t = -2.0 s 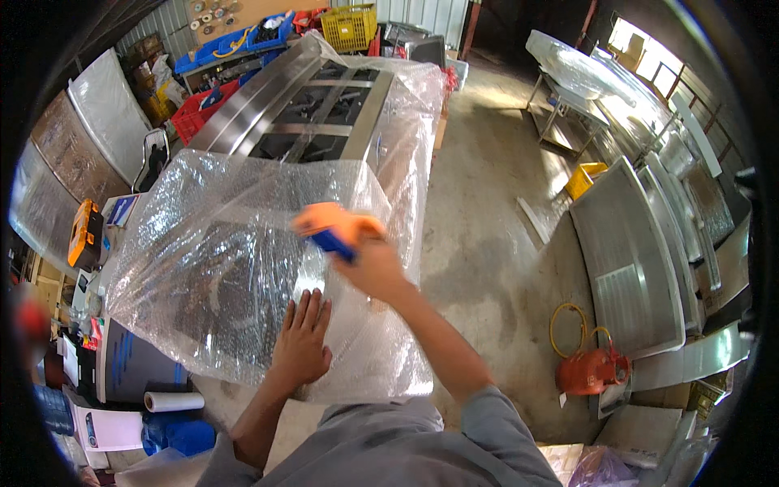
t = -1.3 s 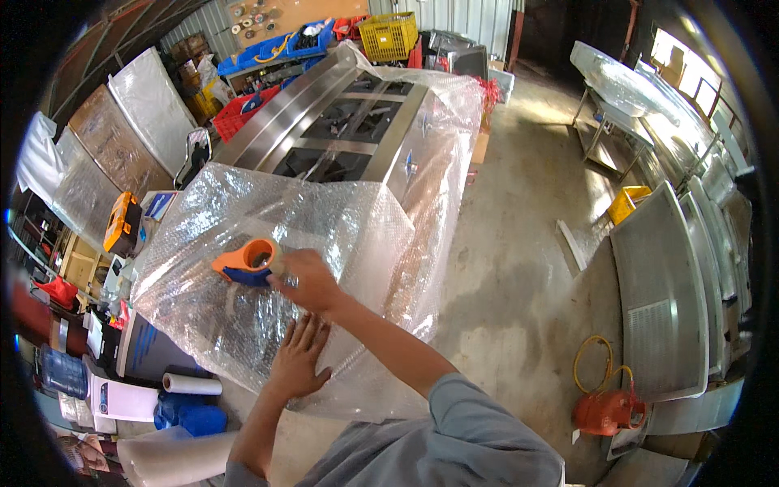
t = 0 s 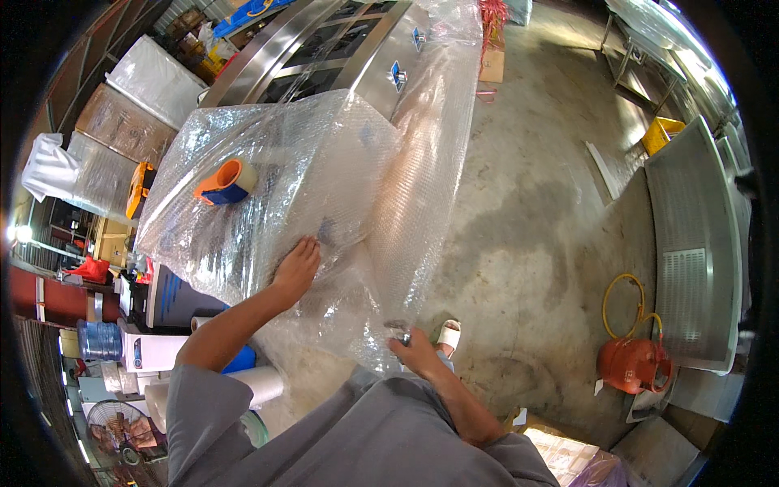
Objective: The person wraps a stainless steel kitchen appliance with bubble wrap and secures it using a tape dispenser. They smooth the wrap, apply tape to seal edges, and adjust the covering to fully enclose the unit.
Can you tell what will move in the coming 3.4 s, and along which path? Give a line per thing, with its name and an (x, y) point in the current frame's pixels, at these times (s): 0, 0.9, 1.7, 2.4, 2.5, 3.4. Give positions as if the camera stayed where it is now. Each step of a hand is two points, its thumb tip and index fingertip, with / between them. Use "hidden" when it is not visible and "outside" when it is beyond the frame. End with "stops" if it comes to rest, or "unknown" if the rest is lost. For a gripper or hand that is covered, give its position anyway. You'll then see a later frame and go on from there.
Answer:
clear bubble wrap sheet: (326, 207) (280, 200) (340, 200) (308, 191) (313, 188) (323, 191)
left hand: (309, 270)/(315, 253) (262, 288)/(265, 269) (320, 284)/(322, 262) (341, 252)/(354, 240) (337, 245)/(350, 229) (290, 311)/(288, 296)
right hand: (387, 341)/(386, 327) (291, 306)/(309, 287) (429, 335)/(443, 320) (343, 293)/(341, 284) (342, 272)/(340, 263) (410, 283)/(447, 257)

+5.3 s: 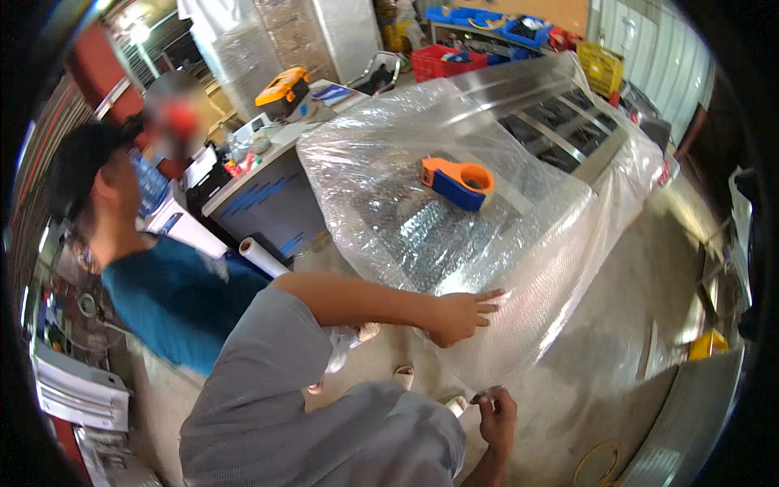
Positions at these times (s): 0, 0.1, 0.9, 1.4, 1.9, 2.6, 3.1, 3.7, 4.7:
clear bubble wrap sheet: (487, 237) (485, 234) (468, 215) (466, 230) (450, 224) (440, 198) (454, 196) (445, 189) (450, 206)
left hand: (449, 340)/(451, 330) (451, 338)/(458, 330) (473, 313)/(492, 279) (435, 304)/(446, 276) (432, 307)/(435, 271) (456, 327)/(414, 283) (446, 314)/(409, 301) (442, 307)/(432, 306) (418, 317)/(404, 311)
right hand: (481, 398)/(482, 399) (479, 393)/(480, 394) (467, 353)/(474, 356) (456, 355)/(463, 356) (432, 325)/(442, 326) (440, 315)/(451, 323) (418, 313)/(435, 315) (465, 299)/(459, 279) (437, 301)/(444, 297)

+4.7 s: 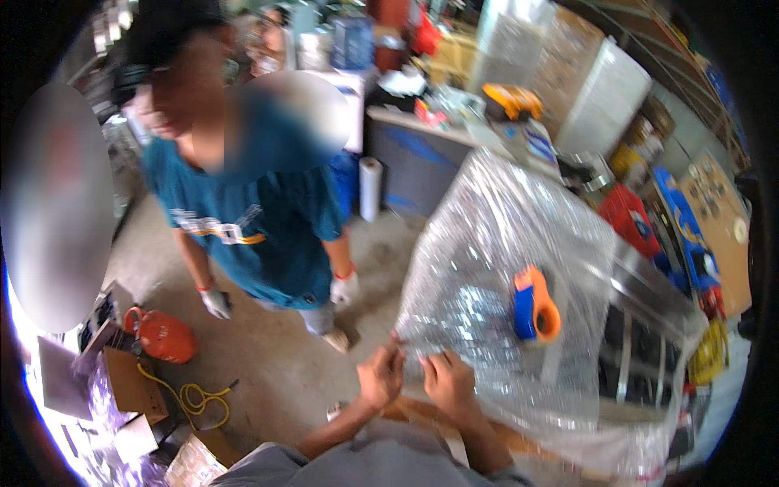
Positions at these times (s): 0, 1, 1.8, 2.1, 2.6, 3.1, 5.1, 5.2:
orange and blue tape dispenser: (536, 307) (535, 305) (531, 315) (435, 412) (431, 373) (430, 371) (470, 315) (475, 314)
clear bubble wrap sheet: (511, 323) (516, 329) (506, 340) (510, 318) (489, 313) (478, 303) (484, 344) (483, 345)
left hand: (399, 352)/(397, 338) (410, 344)/(389, 318) (412, 340)/(398, 321) (412, 340)/(398, 319) (417, 340)/(404, 321) (417, 342)/(405, 324) (472, 373)/(450, 334) (471, 372)/(447, 332)
right hand: (422, 362)/(429, 365) (513, 324)/(532, 319) (526, 345)/(547, 330) (456, 431)/(464, 400) (443, 397)/(454, 381) (444, 395)/(465, 372) (468, 325)/(477, 313) (470, 322)/(485, 310)

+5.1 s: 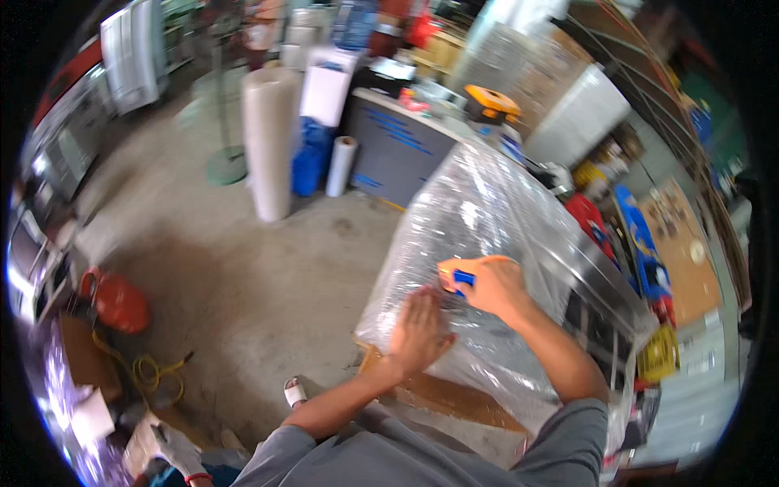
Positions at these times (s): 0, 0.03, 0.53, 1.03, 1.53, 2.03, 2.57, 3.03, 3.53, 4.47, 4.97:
orange and blue tape dispenser: (465, 275) (468, 277) (476, 288) (516, 309) (518, 298) (457, 354) (422, 369) (427, 318) (446, 272) (500, 345) (452, 453)
left hand: (457, 336)/(438, 298) (456, 334)/(436, 295) (455, 341)/(438, 300) (467, 317)/(444, 274) (433, 340)/(419, 302) (414, 357)/(419, 338) (376, 367)/(387, 367) (359, 352)/(370, 357) (413, 342)/(397, 326) (455, 297)/(429, 256) (422, 256)/(406, 222)
right hand: (461, 285)/(469, 276) (462, 285)/(474, 276) (472, 289)/(492, 302) (522, 303)/(521, 317) (536, 307)/(519, 304) (476, 368)/(458, 335) (442, 381)/(438, 348) (441, 335)/(449, 300) (448, 283)/(457, 251) (501, 348)/(506, 355) (460, 457)/(451, 461)

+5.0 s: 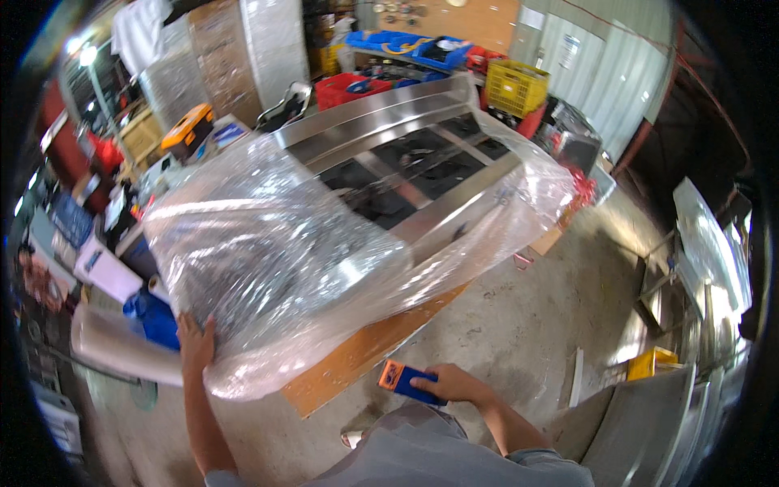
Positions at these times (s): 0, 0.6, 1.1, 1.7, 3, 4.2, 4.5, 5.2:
orange and blue tape dispenser: (411, 382) (510, 290) (568, 242) (570, 188) (501, 126) stops
clear bubble wrap sheet: (304, 274) (304, 274) (304, 274) (304, 274) (304, 274) (527, 192) (533, 187) (533, 187)
left hand: (212, 318)/(188, 312) (465, 325)/(463, 321) (536, 174)/(530, 167) (520, 166)/(505, 149) (524, 234)/(509, 245) (542, 208)/(532, 208) (544, 213)/(536, 213) (552, 216)/(544, 216)
right hand: (414, 383)/(425, 383) (512, 292)/(509, 298) (572, 242)/(564, 252) (575, 188)/(567, 195) (536, 171)/(532, 169) (567, 212)/(567, 205) (560, 193)/(554, 175) (565, 211)/(563, 207)

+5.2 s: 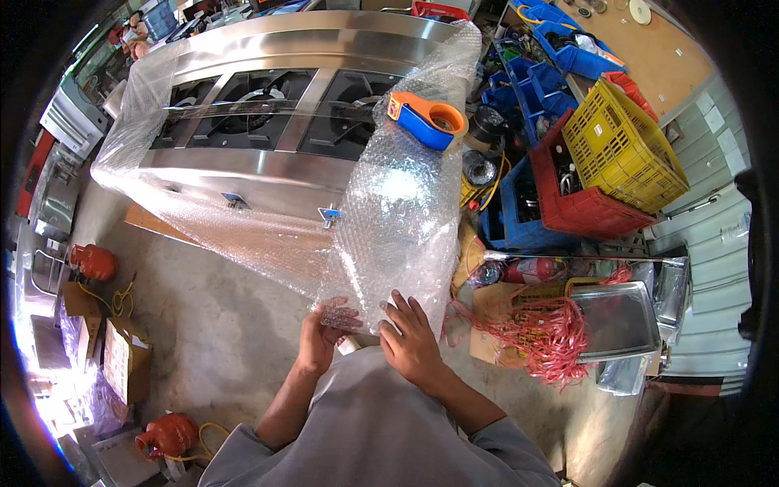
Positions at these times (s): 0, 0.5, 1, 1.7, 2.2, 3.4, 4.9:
clear bubble wrap sheet: (377, 250) (383, 246) (384, 239) (385, 232) (384, 238) (372, 206) (340, 246)
left hand: (325, 306)/(343, 297) (346, 279)/(302, 259) (354, 252)/(344, 256) (367, 246)/(354, 254) (367, 246)/(354, 252) (370, 246)/(357, 216) (389, 294)/(389, 302)
right hand: (383, 335)/(384, 327) (369, 356)/(370, 345) (432, 343)/(443, 329) (415, 332)/(430, 308) (415, 321)/(436, 308) (361, 227)/(373, 228) (397, 223)/(391, 213)

